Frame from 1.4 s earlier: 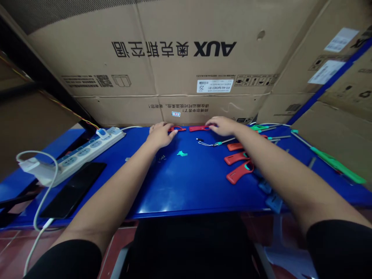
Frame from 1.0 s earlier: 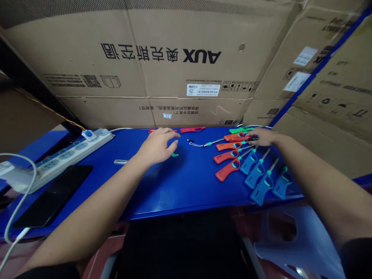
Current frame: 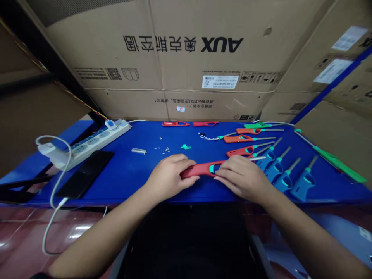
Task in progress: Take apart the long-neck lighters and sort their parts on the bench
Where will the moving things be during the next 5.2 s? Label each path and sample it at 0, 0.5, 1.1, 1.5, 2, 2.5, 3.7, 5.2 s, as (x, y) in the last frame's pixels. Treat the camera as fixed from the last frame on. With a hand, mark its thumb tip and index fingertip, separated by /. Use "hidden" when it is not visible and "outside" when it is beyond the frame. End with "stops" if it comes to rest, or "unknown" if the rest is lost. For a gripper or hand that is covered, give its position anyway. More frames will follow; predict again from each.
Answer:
red long-neck lighter: (202, 170) (183, 186) (173, 179) (174, 182) (173, 180) outside (177, 175) (169, 175)
left hand: (199, 177)/(197, 166) (182, 195)/(181, 185) (170, 186)/(173, 179) (166, 189)/(171, 179) (167, 188)/(172, 178) outside (167, 183)/(170, 169) (169, 185)/(169, 174)
right hand: (218, 179)/(214, 176) (199, 191)/(201, 192) (190, 182)/(189, 180) (192, 181)/(193, 178) (191, 181)/(189, 176) outside (186, 182)/(184, 170) (171, 176)/(174, 172)

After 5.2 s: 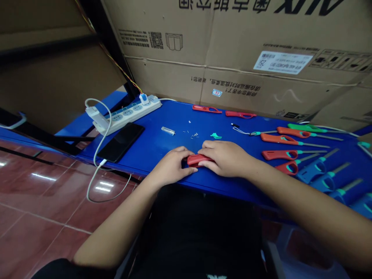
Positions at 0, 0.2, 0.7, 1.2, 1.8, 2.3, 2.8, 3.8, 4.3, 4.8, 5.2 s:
red long-neck lighter: (198, 160) (210, 146) (210, 153) (217, 152) (217, 152) (220, 151) (220, 147) (222, 147) (226, 145) (226, 143) (230, 143)
red lighter shell half: hidden (211, 167) (209, 167) (211, 133) (240, 111) stops
clear lighter fuel tank: hidden (208, 149) (207, 156) (209, 150) (209, 150) (213, 150) (212, 147) (214, 151) (214, 151) (213, 144) (216, 143)
green lighter trigger: hidden hidden hidden (224, 154) (224, 154) (224, 152) (222, 147) (224, 147) (225, 139) (229, 139) (231, 141)
left hand: (198, 170)/(198, 160) (196, 170)/(199, 152) (195, 173)/(196, 163) (202, 142)/(197, 131) (200, 110)/(197, 112) (218, 159)/(223, 148) (215, 156)/(216, 146) (212, 154)/(212, 151) (213, 154)/(214, 152) (215, 142)/(216, 148) (220, 137)/(221, 145)
right hand: (202, 162)/(203, 158) (213, 144)/(213, 153) (208, 150)/(208, 154) (229, 136)/(223, 135) (249, 114)/(249, 115) (240, 147)/(240, 147) (241, 149)/(240, 152) (223, 152)/(227, 153) (227, 139)/(229, 142) (232, 147)/(229, 149) (233, 155)/(226, 157)

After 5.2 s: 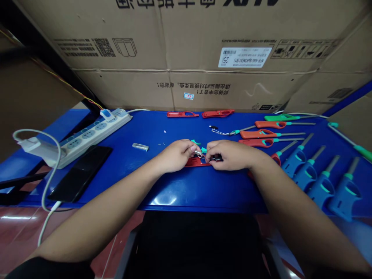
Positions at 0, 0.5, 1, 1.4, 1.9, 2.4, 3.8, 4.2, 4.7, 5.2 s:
clear lighter fuel tank: (194, 153) (194, 149) (188, 141) (190, 145) (162, 169) (132, 161) (153, 175) (155, 179) (153, 182) (150, 181)
left hand: (196, 147)/(200, 153) (194, 147)/(201, 146) (187, 138)/(196, 138) (189, 142)/(198, 143) (159, 169)/(169, 167) (133, 164)/(141, 156) (152, 179)/(155, 170) (155, 182)/(160, 174) (156, 189)/(158, 179) (149, 185)/(156, 177)
right hand: (214, 163)/(207, 166) (203, 154)/(203, 156) (198, 148)/(194, 144) (199, 149)/(195, 151) (191, 147)/(190, 151) (159, 142)/(163, 140) (159, 177)/(158, 179) (160, 180)/(161, 184) (158, 188)/(160, 184) (156, 182)/(150, 180)

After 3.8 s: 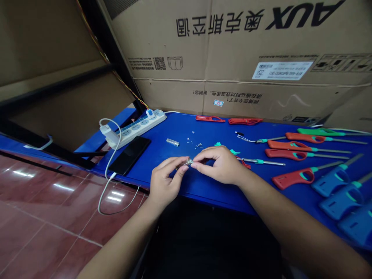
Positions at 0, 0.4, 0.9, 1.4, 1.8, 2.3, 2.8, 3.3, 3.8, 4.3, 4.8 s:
clear lighter fuel tank: (187, 164) (189, 167) (187, 168) (187, 166) (185, 164) (174, 150) (176, 143) stops
metal lighter neck with igniter wires: (264, 162) (264, 162) (264, 162) (264, 162) (264, 162) (264, 162) (243, 157) (249, 150) (256, 136) (257, 130) (254, 137)
left hand: (187, 166)/(189, 160) (188, 169)/(193, 164) (191, 174)/(192, 167) (188, 169)/(190, 165) (186, 166)/(189, 161) (174, 152)/(177, 150) (187, 142)/(192, 137) (217, 149)/(220, 147) (218, 146)/(225, 144) (221, 142)/(224, 141) (222, 142)/(225, 141)
right hand: (193, 165)/(192, 167) (194, 168)/(194, 172) (192, 173)/(193, 171) (193, 167)/(189, 165) (192, 167)/(185, 167) (223, 137)/(217, 129) (243, 154)/(240, 152) (251, 157)/(250, 157) (256, 143)/(254, 143) (258, 132)/(258, 134) (258, 140)/(257, 141)

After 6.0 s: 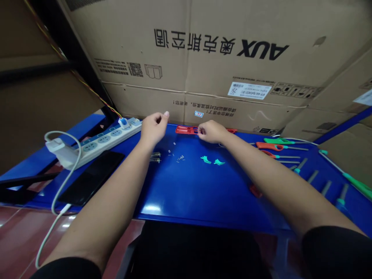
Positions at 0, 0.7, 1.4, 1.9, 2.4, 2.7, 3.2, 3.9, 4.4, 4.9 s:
red long-neck lighter: (258, 162) (258, 162) (258, 162) (248, 149) (214, 186) (214, 182) (220, 222) (208, 219) (208, 186) (202, 178)
left hand: (168, 112)/(167, 123) (185, 123)/(178, 133) (199, 138)/(192, 143) (210, 150)/(205, 148) (215, 200)/(214, 183) (212, 192)/(213, 181) (218, 236)/(218, 234) (215, 239)/(212, 224) (215, 200)/(202, 190) (206, 187)/(200, 183)
right hand: (201, 134)/(200, 135) (243, 131)/(242, 130) (274, 156)/(273, 156) (264, 164)/(261, 165) (227, 193)/(221, 186) (225, 189)/(223, 181) (235, 233)/(243, 228) (230, 234)/(219, 213) (222, 190)/(221, 189) (217, 182)/(214, 182)

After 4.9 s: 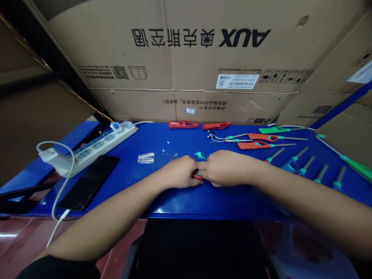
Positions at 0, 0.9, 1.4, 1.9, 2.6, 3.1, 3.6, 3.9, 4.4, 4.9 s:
red long-neck lighter: (197, 175) (195, 161) (191, 146) (194, 146) (205, 179) (204, 181) (201, 180) (199, 177) (198, 179) (203, 179)
left hand: (200, 183)/(194, 180) (208, 155)/(205, 161) (198, 139)/(196, 139) (203, 148)/(201, 142) (212, 189)/(207, 180) (208, 197)/(208, 177) (188, 193)/(190, 182) (193, 183)/(190, 187) (183, 191)/(189, 178) (193, 185)/(191, 168)
right hand: (210, 177)/(208, 178) (213, 153)/(212, 154) (194, 167)/(191, 162) (193, 170)/(191, 162) (228, 177)/(224, 173) (216, 181)/(213, 179) (218, 181)/(216, 181) (215, 185)/(210, 168) (206, 186)/(205, 179) (218, 157)/(207, 156)

